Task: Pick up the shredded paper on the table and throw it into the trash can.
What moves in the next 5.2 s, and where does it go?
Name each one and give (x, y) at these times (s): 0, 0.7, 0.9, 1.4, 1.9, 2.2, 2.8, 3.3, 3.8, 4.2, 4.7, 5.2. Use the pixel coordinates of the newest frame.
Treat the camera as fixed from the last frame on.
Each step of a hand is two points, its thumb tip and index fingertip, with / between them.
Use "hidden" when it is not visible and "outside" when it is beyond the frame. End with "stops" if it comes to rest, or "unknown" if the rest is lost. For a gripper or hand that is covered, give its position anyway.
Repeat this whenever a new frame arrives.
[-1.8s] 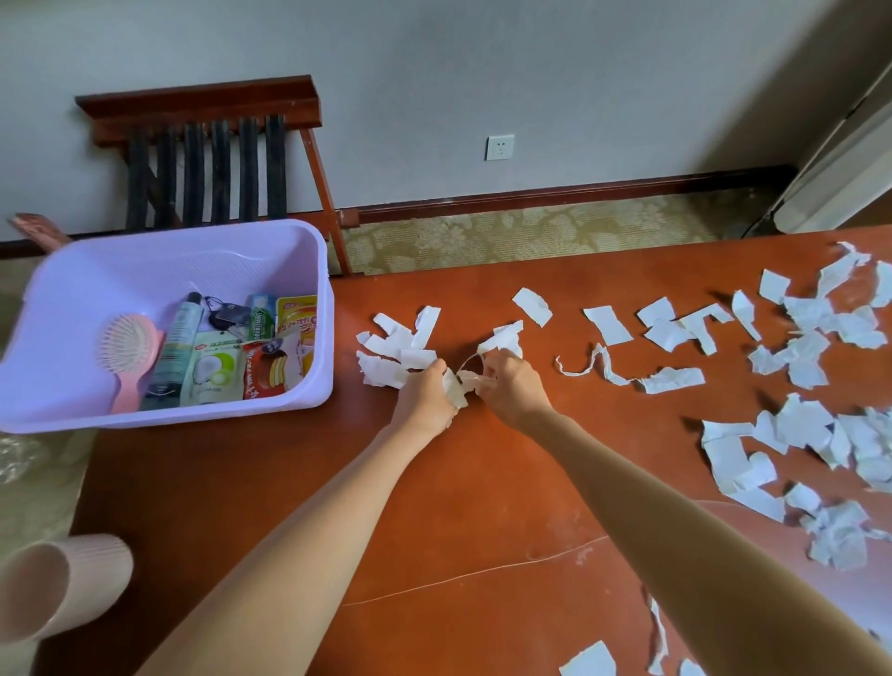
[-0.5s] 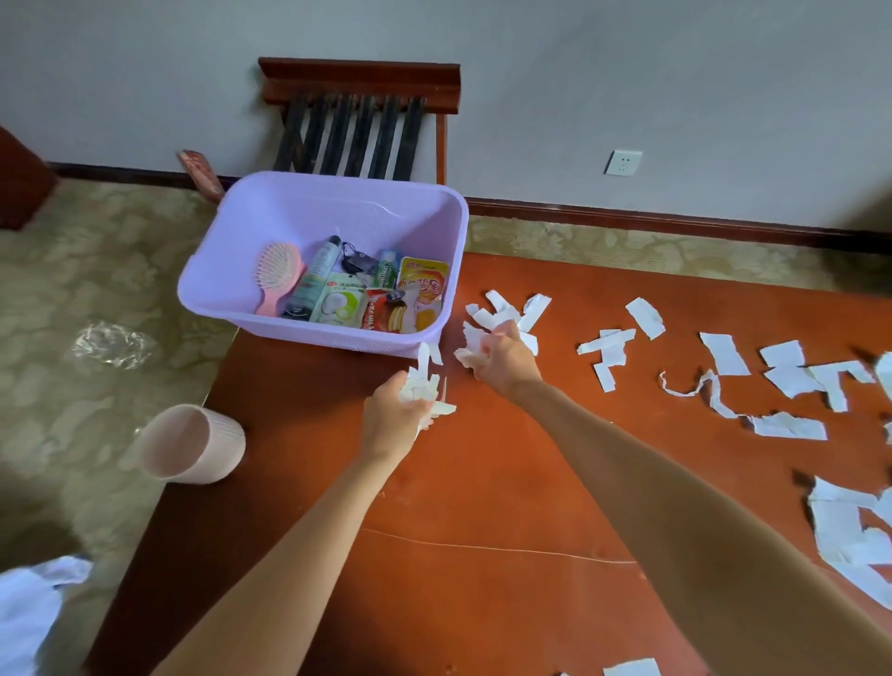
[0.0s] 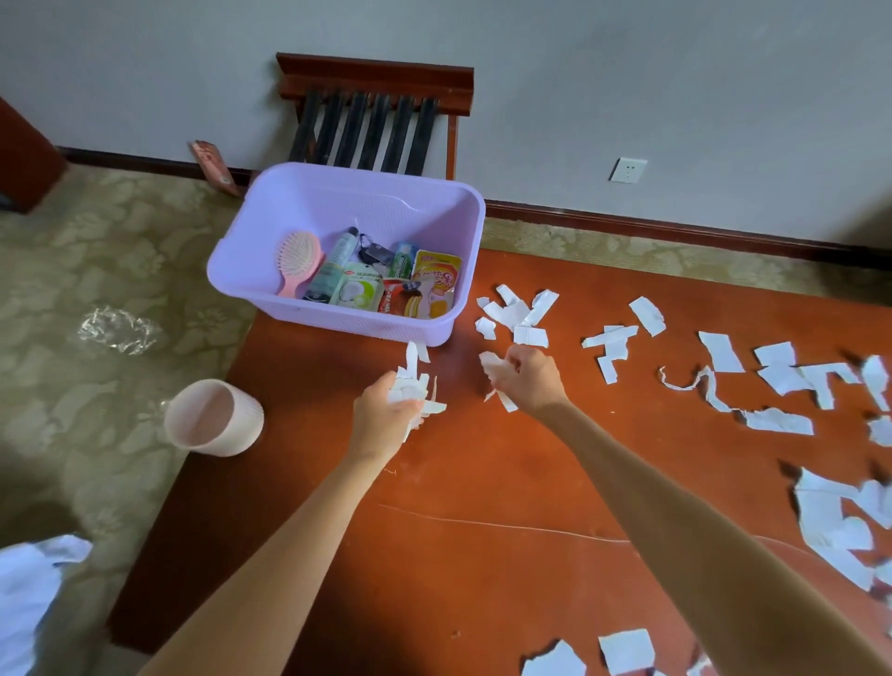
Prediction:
bunch of white paper scraps: (411, 387) (111, 380) outside (1, 427) (148, 450) (228, 477) hidden hidden hidden hidden hidden hidden
bunch of white paper scraps: (498, 375) (218, 419) (35, 426) (69, 456) (175, 485) (251, 491) hidden hidden hidden hidden hidden hidden
bunch of white paper scraps: (555, 662) (555, 662) (555, 662) (555, 662) (555, 662) (555, 662) (555, 662) (555, 662) (555, 662) (555, 662) (564, 663) (618, 643)
left hand: (418, 392)/(414, 390) (126, 395)/(125, 388) outside outside/(18, 426) (147, 453)/(152, 459) (219, 477)/(234, 472) (126, 459)/(150, 445) outside (306, 548)/(326, 539) outside/(553, 635) (541, 659)/(545, 662) (625, 674)/(613, 605)
right hand: (492, 362)/(514, 378) (193, 416)/(225, 436) (20, 426)/(30, 443) (57, 452)/(69, 454) (156, 486)/(189, 482) (241, 493)/(254, 494) (152, 496)/(171, 487) (21, 501)/(19, 491) (381, 597)/(389, 582) outside outside outside/(711, 655)

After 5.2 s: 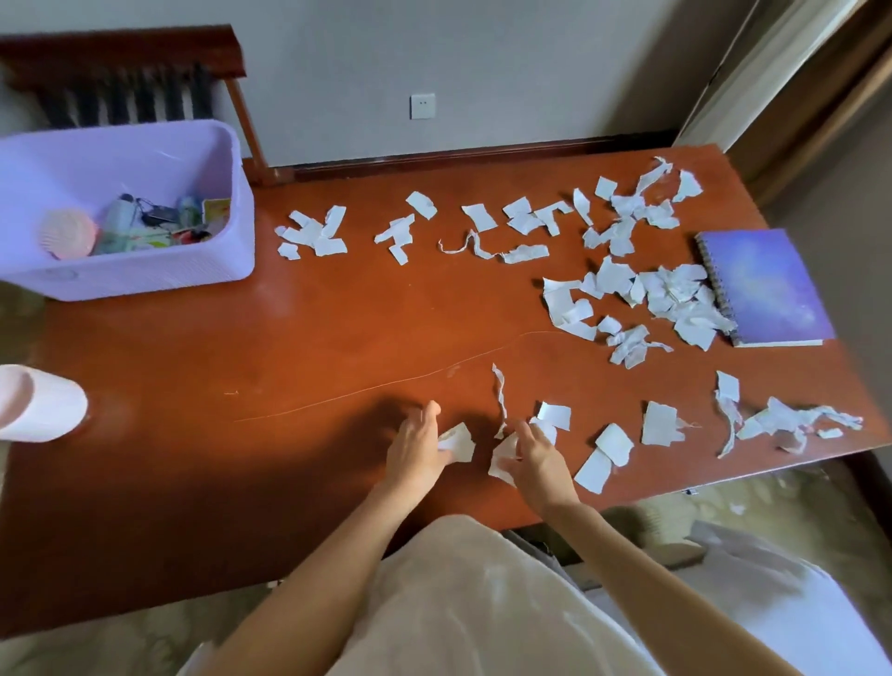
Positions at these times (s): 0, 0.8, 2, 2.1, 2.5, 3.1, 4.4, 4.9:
bunch of white paper scraps: (456, 443) (499, 443) (499, 418) (502, 422) (502, 417) (512, 417) (526, 424) (583, 400)
bunch of white paper scraps: (506, 459) (536, 407) (545, 435) (544, 433) (578, 410) (599, 450) (597, 431) (656, 419)
left hand: (453, 452)/(437, 414) (502, 444)/(487, 417) (503, 424)/(475, 388) (507, 432)/(483, 397) (496, 420)/(480, 403) (512, 419)/(488, 400) (531, 427)/(503, 404) (594, 399)/(566, 375)
right hand: (501, 457)/(507, 416) (534, 396)/(533, 383) (543, 443)/(539, 405) (540, 436)/(540, 406) (574, 403)/(578, 383) (614, 448)/(616, 423) (600, 443)/(598, 417) (655, 424)/(670, 406)

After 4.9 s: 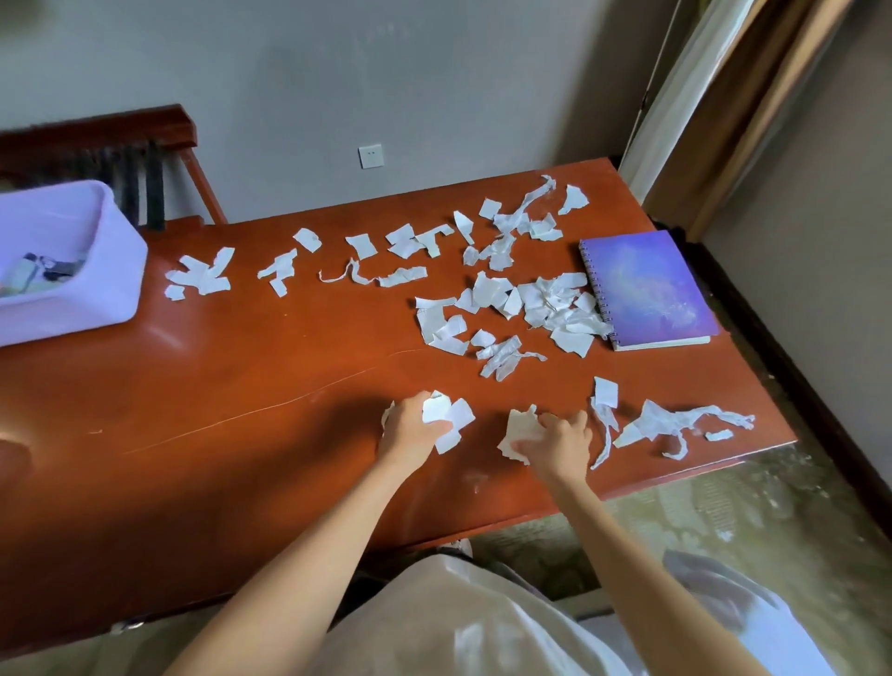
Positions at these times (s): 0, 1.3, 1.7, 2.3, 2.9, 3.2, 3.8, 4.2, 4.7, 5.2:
bunch of white paper scraps: (446, 418) (446, 330) (454, 335) (284, 335) outside outside outside outside (34, 554) hidden
bunch of white paper scraps: (521, 433) (497, 361) (493, 348) (370, 333) outside outside outside outside (41, 556) hidden
left hand: (449, 416)/(428, 393) (451, 330)/(425, 305) (455, 332)/(435, 320) (281, 335)/(261, 333) outside outside outside outside (12, 555)/(33, 542) outside
right hand: (516, 438)/(540, 419) (502, 372)/(506, 363) (497, 358)/(501, 351) (358, 337)/(381, 320) outside outside outside outside/(0, 556) (44, 559)/(64, 551) outside

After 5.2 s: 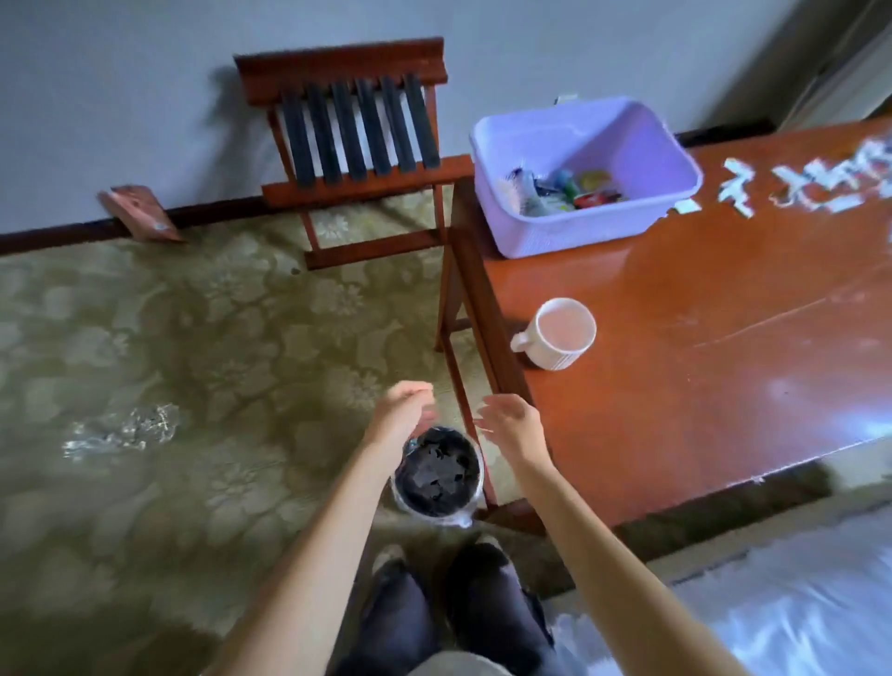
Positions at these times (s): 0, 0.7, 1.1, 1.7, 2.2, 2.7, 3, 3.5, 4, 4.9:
bunch of white paper scraps: (686, 206) (686, 206) (686, 206) (686, 206) (688, 192) (688, 197) (681, 222) (708, 198) (729, 199) (727, 207)
left hand: (425, 396)/(433, 391) (697, 303)/(712, 302) (867, 288)/(862, 290) (718, 202)/(671, 167) (694, 210)/(668, 193) (686, 201)/(674, 193) (685, 225)/(653, 216) (711, 203)/(697, 200) (738, 202)/(716, 200) (731, 212)/(711, 210)
right hand: (483, 417)/(479, 407) (776, 341)/(768, 335) (872, 305)/(844, 304) (753, 201)/(732, 174) (723, 188)/(697, 165) (690, 189)/(688, 180) (695, 194)/(688, 195) (734, 200)/(724, 170) (740, 192)/(735, 185) (740, 180)/(740, 160)

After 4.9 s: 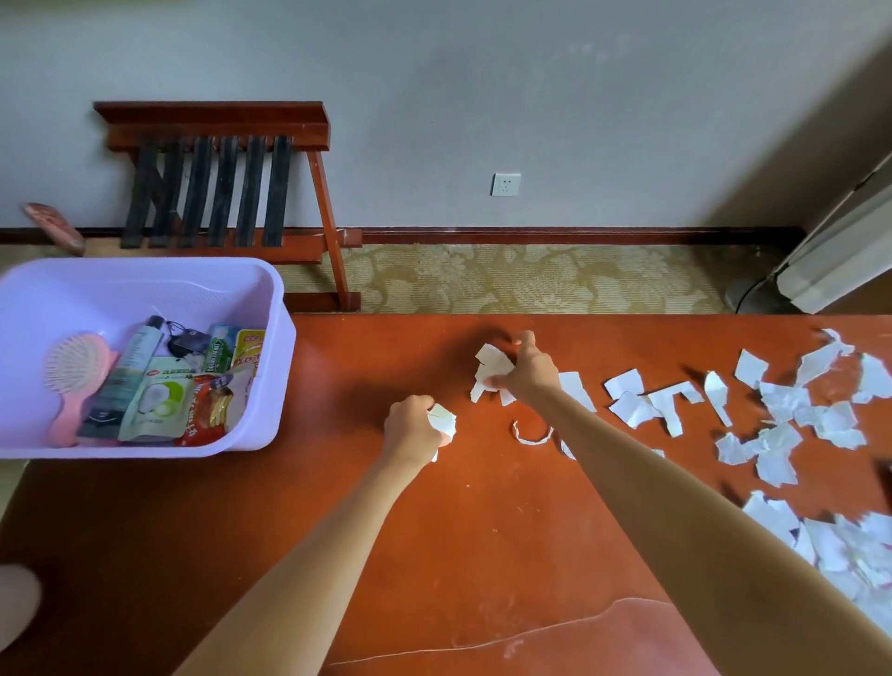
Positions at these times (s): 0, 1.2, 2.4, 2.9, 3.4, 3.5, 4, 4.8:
bunch of white paper scraps: (440, 424) (430, 472) outside outside outside outside (65, 623) hidden
bunch of white paper scraps: (492, 374) (527, 447) outside outside outside outside (63, 636) hidden
left hand: (446, 433)/(432, 417) (444, 476)/(428, 476) outside outside outside outside (49, 619)/(73, 608) outside
right hand: (488, 382)/(515, 346) (536, 445)/(532, 449) outside outside outside outside (65, 643)/(62, 639) outside

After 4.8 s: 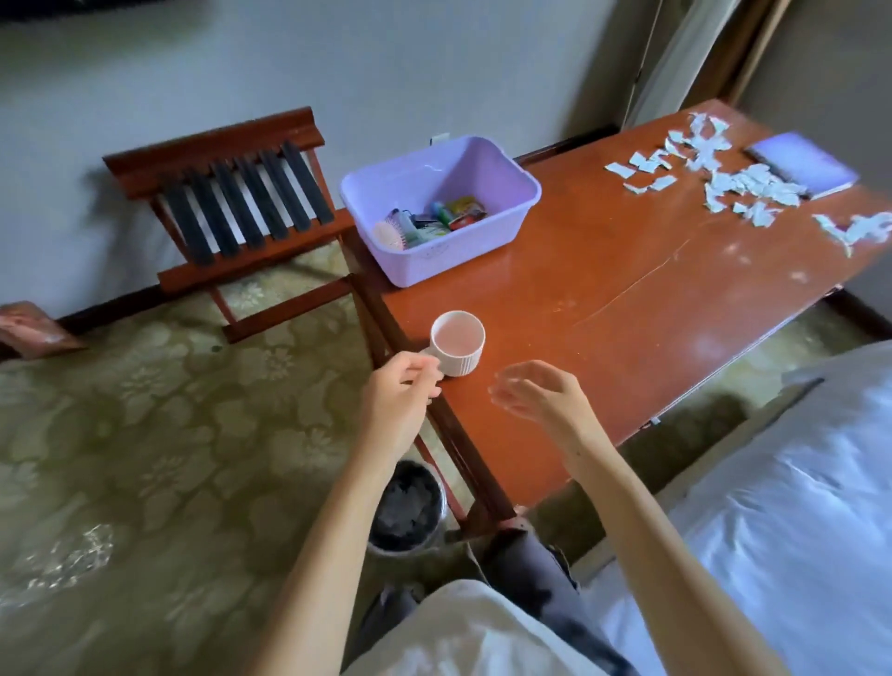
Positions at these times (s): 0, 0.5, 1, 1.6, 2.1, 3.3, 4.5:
bunch of white paper scraps: (831, 230) (831, 230) (831, 230) (831, 230) (832, 222) (821, 223) (779, 217)
bunch of twisted white paper strips: (870, 227) (870, 227) (870, 227) (870, 227) (870, 224) (879, 213) (792, 177)
left hand: (430, 365)/(443, 362) (649, 271)/(657, 270) (743, 213)/(751, 215) (872, 215)/(840, 205) (844, 225)/(831, 212) (847, 227)/(832, 218) (788, 211)/(776, 207)
right hand: (499, 382)/(492, 377) (697, 288)/(680, 289) (787, 231)/(769, 225) (881, 217)/(870, 194) (869, 216)/(851, 219) outside/(880, 216) (808, 184)/(783, 181)

